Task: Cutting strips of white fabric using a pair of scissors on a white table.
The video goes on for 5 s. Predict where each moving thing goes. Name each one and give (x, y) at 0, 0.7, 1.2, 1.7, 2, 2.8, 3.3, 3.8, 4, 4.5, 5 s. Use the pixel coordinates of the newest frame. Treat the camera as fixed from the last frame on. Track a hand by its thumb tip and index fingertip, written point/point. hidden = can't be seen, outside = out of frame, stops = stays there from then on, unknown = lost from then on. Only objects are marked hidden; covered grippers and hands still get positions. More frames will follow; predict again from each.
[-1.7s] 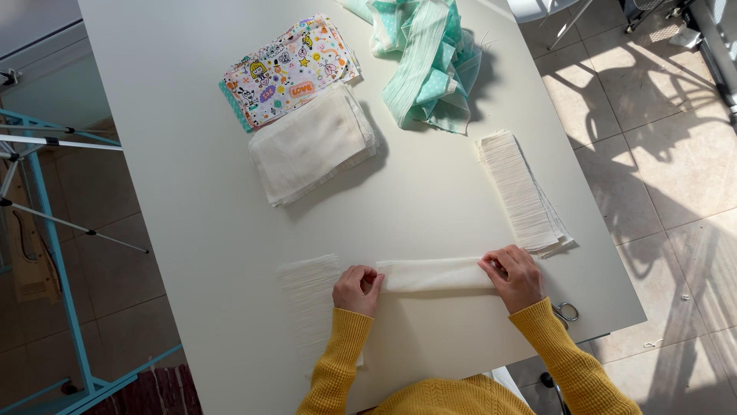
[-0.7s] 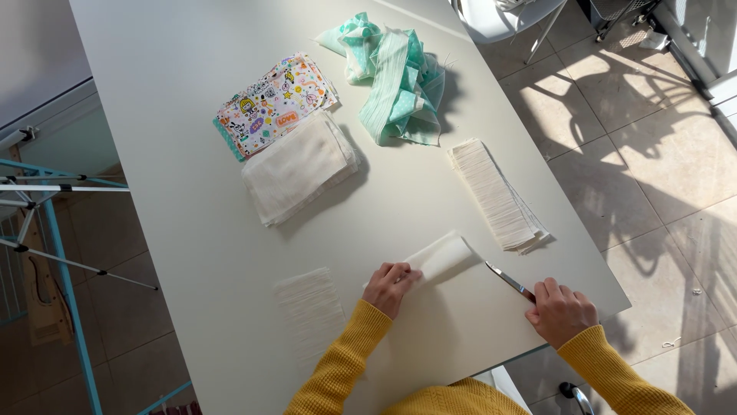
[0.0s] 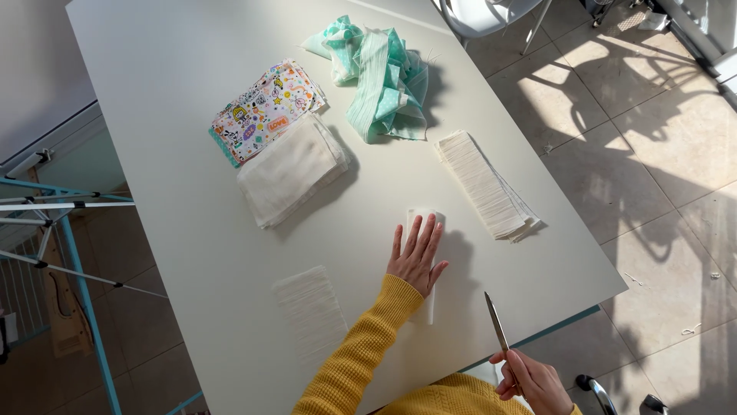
metal scissors: (502, 339) (439, 363) (445, 374) (461, 387) (460, 382) (458, 367) (460, 371) (460, 367) (456, 369) (459, 365) (456, 361)
white fabric piece: (424, 265) (426, 266) (421, 259) (433, 273) (437, 274) (438, 278) (440, 287) (440, 295) (440, 300) (440, 313) (441, 316)
left hand: (445, 262)/(438, 225) (421, 248)/(430, 224) (433, 302)/(428, 252) (437, 320)/(434, 273) (443, 321)/(437, 275) (445, 328)/(436, 278) (445, 339)/(437, 289) (447, 350)/(439, 299) (448, 352)/(438, 300) (448, 368)/(438, 315) (447, 344)/(437, 300)
right hand: (512, 347)/(499, 363) (425, 385)/(432, 386) (437, 402)/(446, 403) outside (482, 409)/(454, 409) (473, 396)/(454, 396) (485, 399)/(453, 400) (475, 394)/(453, 395) (469, 396)/(451, 397) (483, 388)/(451, 391) (470, 389)/(451, 391)

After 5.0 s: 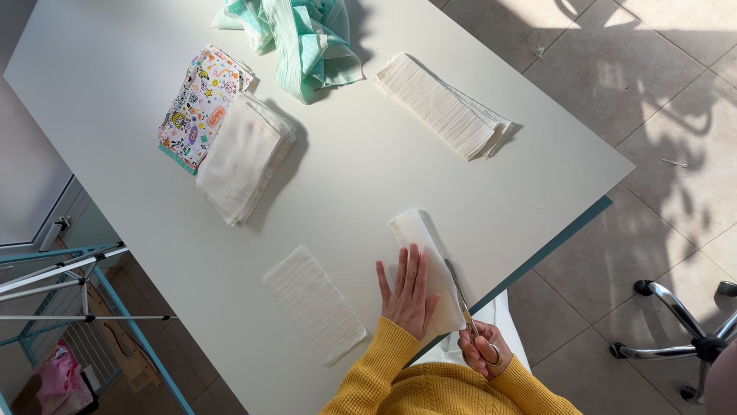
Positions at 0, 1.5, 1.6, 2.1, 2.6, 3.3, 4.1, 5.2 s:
metal scissors: (465, 310) (445, 288) (444, 290) (436, 281) (437, 276) (443, 223) (426, 210) (426, 210)
white fabric piece: (430, 271) (422, 274) (420, 275) (419, 274) (419, 272) (407, 267) (408, 180) (429, 117)
left hand: (443, 296)/(420, 255) (432, 279)/(405, 244) (432, 279)/(405, 244) (432, 278)/(403, 243) (432, 279)/(403, 243) (404, 249)/(368, 224) (390, 148)/(384, 145) unknown
right hand: (483, 335)/(468, 341) (469, 305)/(452, 322) (465, 306)/(452, 322) (459, 300)/(446, 315) (448, 290)/(445, 302) (451, 258)/(457, 229) (434, 220)/(430, 203) unknown

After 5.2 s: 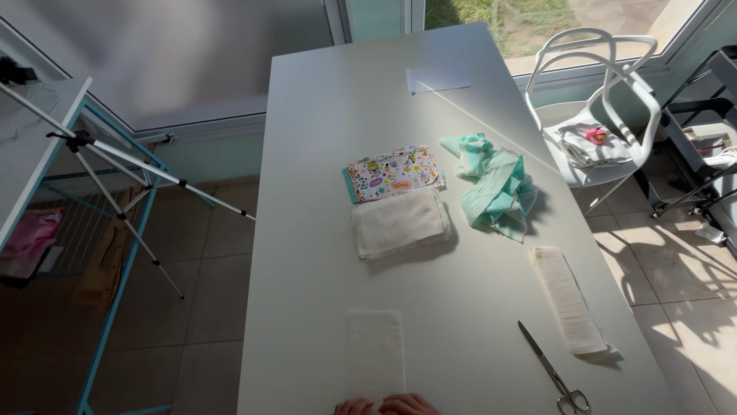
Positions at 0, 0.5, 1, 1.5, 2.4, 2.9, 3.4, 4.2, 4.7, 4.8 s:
metal scissors: (552, 371) (552, 371) (552, 371) (552, 371) (552, 371) (552, 371) (570, 363) outside outside outside
white fabric piece: (375, 360) (385, 356) (390, 346) (446, 298) (497, 345) (495, 343) (499, 338) (501, 333) (508, 340) (517, 343)

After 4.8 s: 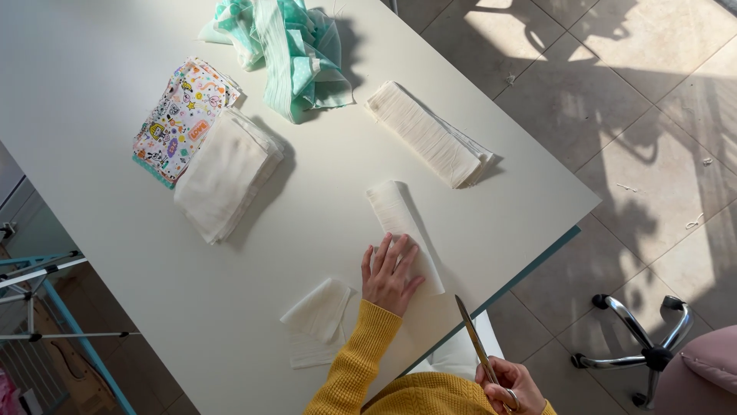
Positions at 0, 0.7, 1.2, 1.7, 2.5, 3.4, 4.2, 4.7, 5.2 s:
metal scissors: (481, 352) (471, 339) (469, 332) (470, 333) (468, 333) (465, 331) (462, 331) (460, 329) (460, 322)
white fabric piece: (407, 235) (420, 247) (423, 247) (424, 248) (431, 269) (433, 285) (441, 296) (440, 299) (437, 301)
left hand: (420, 277)/(411, 247) (439, 307)/(421, 261) (442, 306)/(423, 259) (443, 309)/(424, 259) (449, 330)/(429, 275) (450, 346)/(432, 290) (441, 303)/(424, 262) (445, 311)/(423, 267) (442, 315)/(421, 271)
right hand: (489, 384)/(477, 376) (501, 362)/(465, 367) (494, 357)/(468, 362) (497, 362)/(471, 369) (490, 359)/(467, 365) (488, 354)/(459, 361) (486, 355)/(456, 361) (479, 354)/(458, 360) (483, 343)/(454, 351)

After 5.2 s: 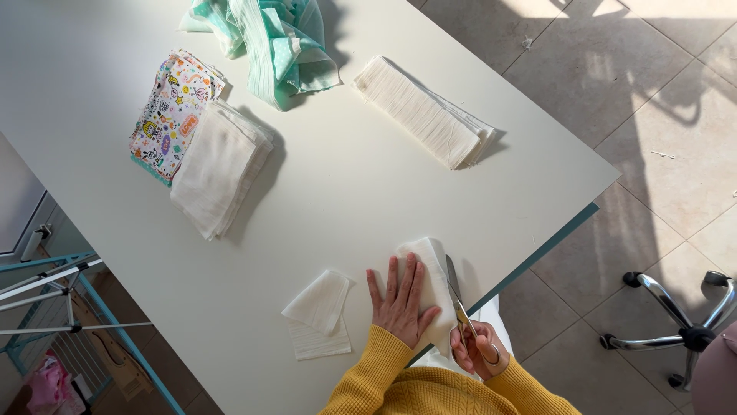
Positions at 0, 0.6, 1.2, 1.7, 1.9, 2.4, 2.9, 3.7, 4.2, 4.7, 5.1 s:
metal scissors: (462, 314) (459, 310) (457, 305) (466, 289) (479, 261) (455, 247) (449, 245) (439, 250) (444, 255) stops
white fabric piece: (435, 294) (429, 297) (418, 301) (402, 301) (383, 284) (377, 259) (371, 246) stops
left hand: (441, 308)/(417, 264) (442, 314)/(419, 268) (438, 320)/(419, 274) (433, 314)/(410, 271) (414, 283)/(385, 247) (393, 228)/(382, 222) (387, 235)/(383, 232) stops
right hand: (485, 336)/(458, 342) (476, 336)/(461, 343) (468, 330)/(459, 335) (472, 315)/(469, 319) (476, 289)/(483, 293) (465, 270)/(479, 274) (479, 273)/(484, 278) (471, 272)/(476, 285) (474, 278)/(480, 290) stops

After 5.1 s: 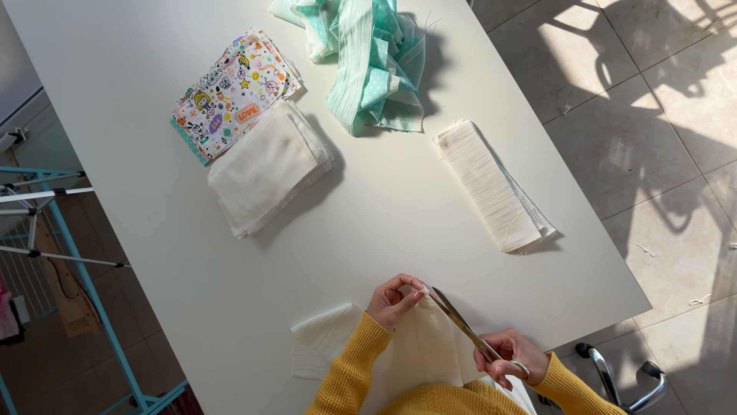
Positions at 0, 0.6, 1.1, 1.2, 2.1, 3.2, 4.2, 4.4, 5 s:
metal scissors: (473, 334) (467, 330) (478, 285) (474, 283) (467, 298) stops
white fabric piece: (430, 339) (430, 340) (432, 337) (435, 342) (480, 209) (485, 197) stops
white fabric piece: (321, 339) (321, 339) (321, 339) (321, 339) (321, 339) (347, 326) (381, 310) stops
left hand: (421, 295)/(420, 291) (421, 299)/(417, 292) (424, 298)/(422, 285) (429, 306)/(427, 297) (435, 164)/(427, 147) (303, 358)/(299, 358) (328, 323)/(321, 322) (328, 321)/(319, 323) (325, 322)/(313, 320)
right hand: (497, 366)/(489, 369) (485, 360)/(479, 364) (487, 317)/(486, 283) (493, 314)/(483, 281) (497, 262)/(519, 235) (366, 332)/(358, 311) (420, 310)/(430, 308) (422, 308)/(434, 309) (430, 307)/(441, 301)

